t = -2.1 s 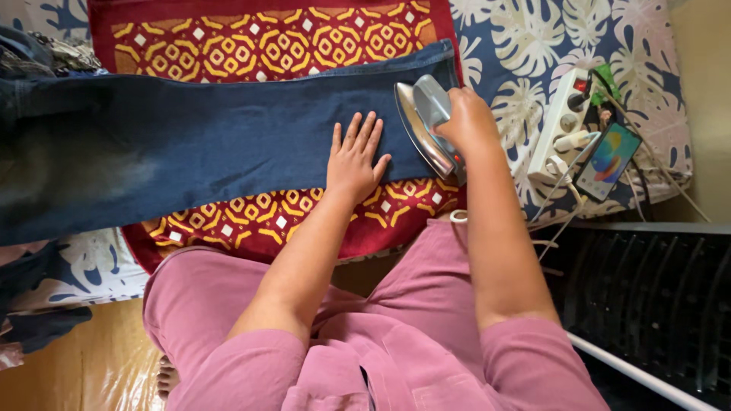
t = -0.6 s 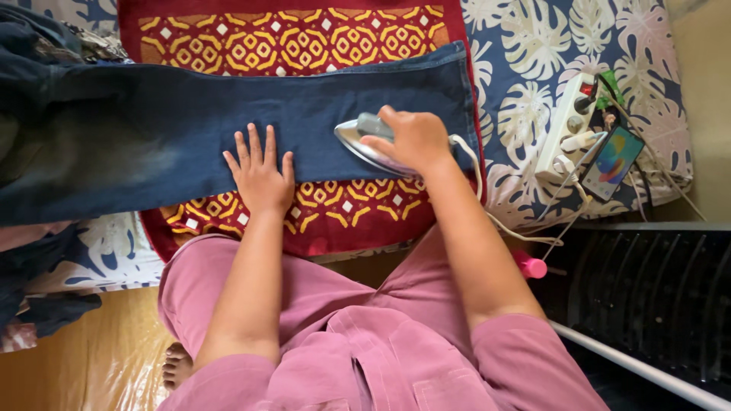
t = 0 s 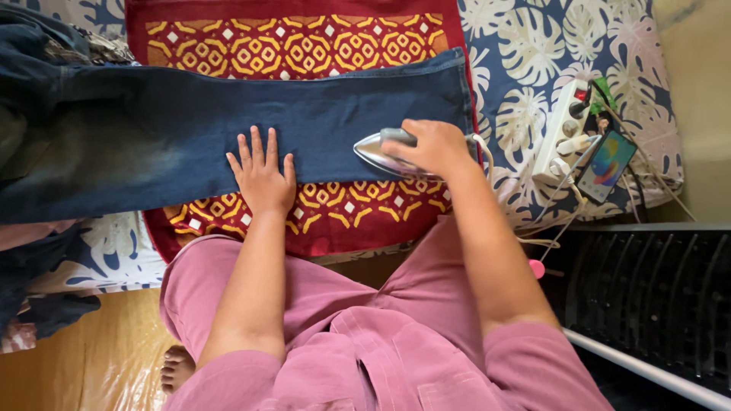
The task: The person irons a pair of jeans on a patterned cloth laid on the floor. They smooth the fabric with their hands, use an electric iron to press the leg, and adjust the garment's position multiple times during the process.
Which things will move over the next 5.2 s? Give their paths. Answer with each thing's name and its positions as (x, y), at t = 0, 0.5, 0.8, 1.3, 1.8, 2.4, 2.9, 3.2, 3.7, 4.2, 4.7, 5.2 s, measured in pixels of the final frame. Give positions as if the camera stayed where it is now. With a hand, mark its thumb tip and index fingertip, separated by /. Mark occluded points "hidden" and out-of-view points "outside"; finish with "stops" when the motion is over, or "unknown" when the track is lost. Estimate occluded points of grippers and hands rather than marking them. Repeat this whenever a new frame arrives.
electric iron: (405, 152) (379, 160) (360, 161) (354, 161) (367, 166) (388, 161) (354, 159) (351, 134) (383, 112) (406, 123) (456, 126) (400, 96)
right hand: (385, 148)/(406, 137) (349, 173)/(374, 151) (333, 170)/(355, 151) (326, 170)/(347, 152) (344, 177)/(366, 157) (367, 165)/(390, 148) (329, 163)/(352, 147) (327, 133)/(353, 115) (363, 103)/(392, 90) (389, 114)/(418, 104) (439, 111)/(473, 107) (382, 91)/(406, 77)

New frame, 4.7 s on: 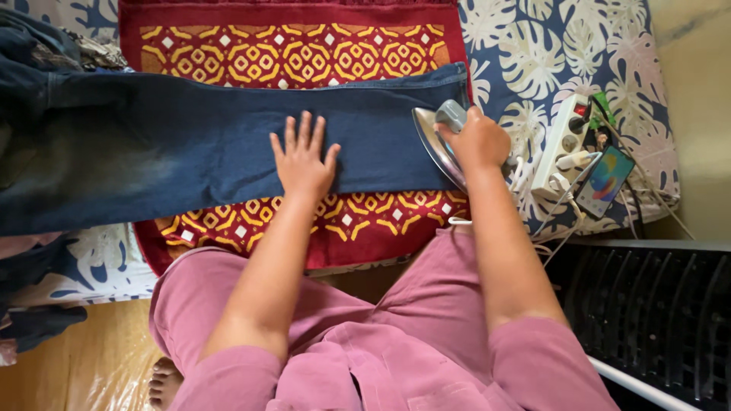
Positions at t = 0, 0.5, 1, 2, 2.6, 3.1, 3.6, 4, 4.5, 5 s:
electric iron: (450, 143) (393, 112) (455, 118) (450, 96) (454, 109) (447, 99) (357, 110) (415, 107) (389, 123) (446, 127)
left hand: (337, 146)/(318, 117) (306, 123)/(290, 94) stops
right hand: (433, 127)/(467, 124) (375, 107)/(400, 92) (441, 101)/(473, 99) (439, 77)/(478, 74) (446, 88)/(486, 84) (437, 80)/(472, 74) (345, 93)/(370, 81) (403, 91)/(434, 84) (380, 111)/(405, 101) (438, 117)/(468, 106)

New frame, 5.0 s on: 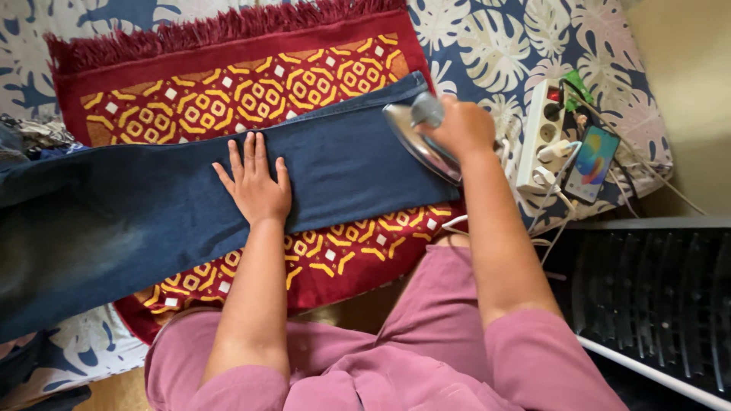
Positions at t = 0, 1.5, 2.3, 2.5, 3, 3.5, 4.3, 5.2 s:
electric iron: (426, 137) (412, 189) (320, 217) (292, 216) (298, 201) (289, 217) (342, 153) (306, 149)
left hand: (279, 159)/(257, 133) (239, 204)/(213, 181) (209, 216)/(181, 194) (197, 219)/(180, 198) (194, 221)/(179, 200) stops
right hand: (416, 129)/(444, 111) (396, 196)/(413, 171) (304, 228)/(311, 200) (273, 226)/(284, 199) (279, 204)/(299, 179) (274, 227)/(284, 197) (320, 153)/(341, 125) (286, 153)/(301, 121)

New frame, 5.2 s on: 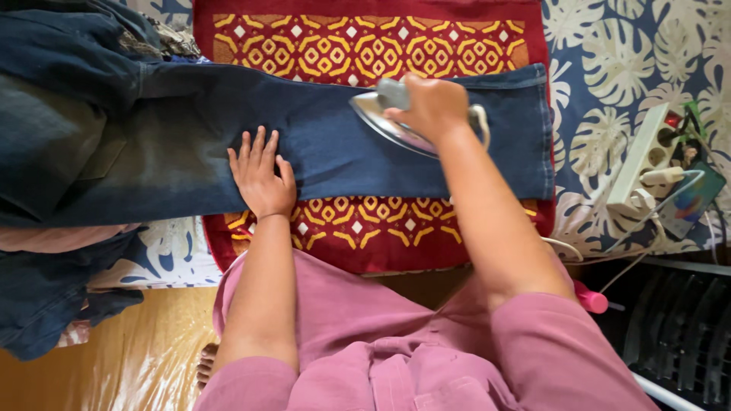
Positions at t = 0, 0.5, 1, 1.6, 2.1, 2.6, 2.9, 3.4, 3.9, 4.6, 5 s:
electric iron: (403, 118) (384, 120) (344, 146) (337, 171) (351, 186) (346, 180) (337, 160) (371, 177) (458, 161) (382, 134) (407, 130)
left hand: (278, 159)/(276, 133) (278, 159)/(275, 134) (276, 154)/(258, 127) (261, 154)/(227, 130) (277, 159)/(227, 130) (279, 161)/(225, 130) (276, 159)/(225, 130) (283, 146)/(236, 121) (351, 158)/(334, 127) (346, 158)/(323, 128) (345, 160)/(326, 130)
right hand: (383, 116)/(408, 90) (367, 117)/(391, 93) (328, 148)/(348, 125) (320, 172)/(342, 150) (335, 190)/(352, 166) (329, 182)/(352, 161) (320, 157)/(345, 137) (354, 172)/(382, 157) (443, 144)/(480, 138) (365, 128)/(388, 106) (388, 120)/(417, 101)

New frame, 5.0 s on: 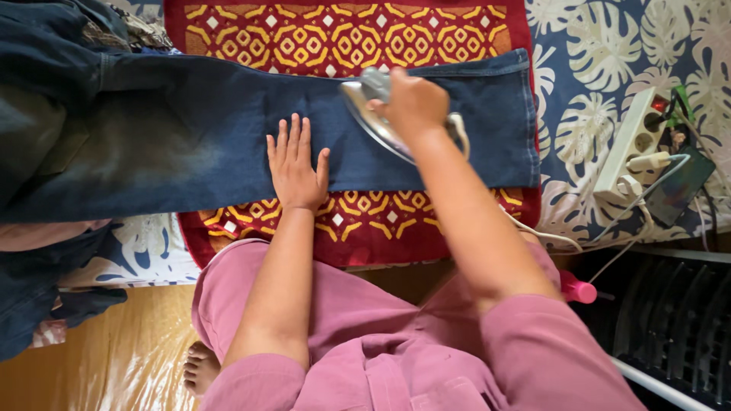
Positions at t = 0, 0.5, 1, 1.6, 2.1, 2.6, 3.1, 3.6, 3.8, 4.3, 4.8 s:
electric iron: (387, 115) (487, 123) (448, 155) (475, 154) (463, 166) (514, 128) (520, 140) (522, 123) (500, 136) (422, 168) (494, 132)
left hand: (325, 149)/(304, 119) (323, 148)/(306, 121) (324, 146)/(308, 120) (321, 145)/(308, 121) (369, 135)/(343, 110) (389, 146)/(361, 116) (388, 147)/(361, 117) (387, 148)/(361, 116) (385, 145)/(364, 115) (376, 148)/(352, 112) (373, 134)/(354, 104)
right hand: (367, 106)/(397, 85) (472, 104)/(510, 98) (433, 155)/(462, 137) (462, 143)/(493, 135) (452, 159)/(478, 146) (502, 110)/(540, 108) (513, 119)/(549, 119) (515, 99)/(551, 98) (492, 126)/(523, 118) (405, 166)/(427, 148) (482, 117)/(517, 106)

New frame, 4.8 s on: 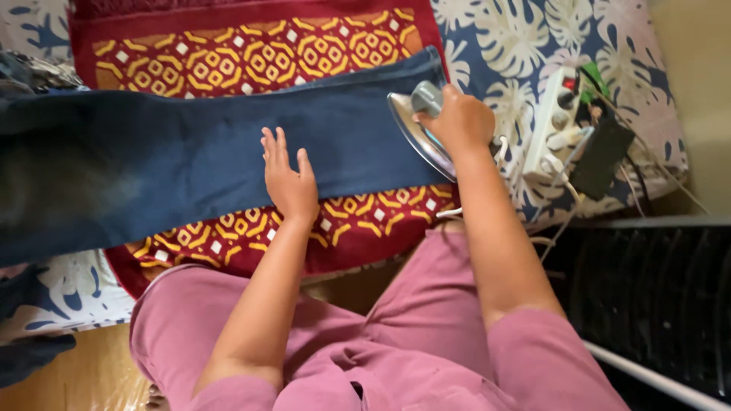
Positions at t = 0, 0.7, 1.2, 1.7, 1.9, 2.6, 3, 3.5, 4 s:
electric iron: (428, 130) (375, 109) (404, 100) (420, 86) (437, 91) (446, 81) (451, 95) (408, 90) (349, 97)
left hand: (307, 149)/(282, 123) (304, 122)/(276, 96) (303, 120)/(275, 93) (309, 120)/(282, 93) (314, 118)/(287, 91) (312, 118)/(287, 90) (312, 118)/(285, 90) (310, 119)/(283, 91) (306, 119)/(279, 91)
right hand: (414, 117)/(445, 102) (359, 102)/(385, 84) (387, 86)/(419, 72) (406, 66)/(441, 56) (425, 72)/(462, 65) (438, 57)/(471, 52) (441, 68)/(474, 67) (395, 72)/(424, 60) (335, 79)/(357, 65)

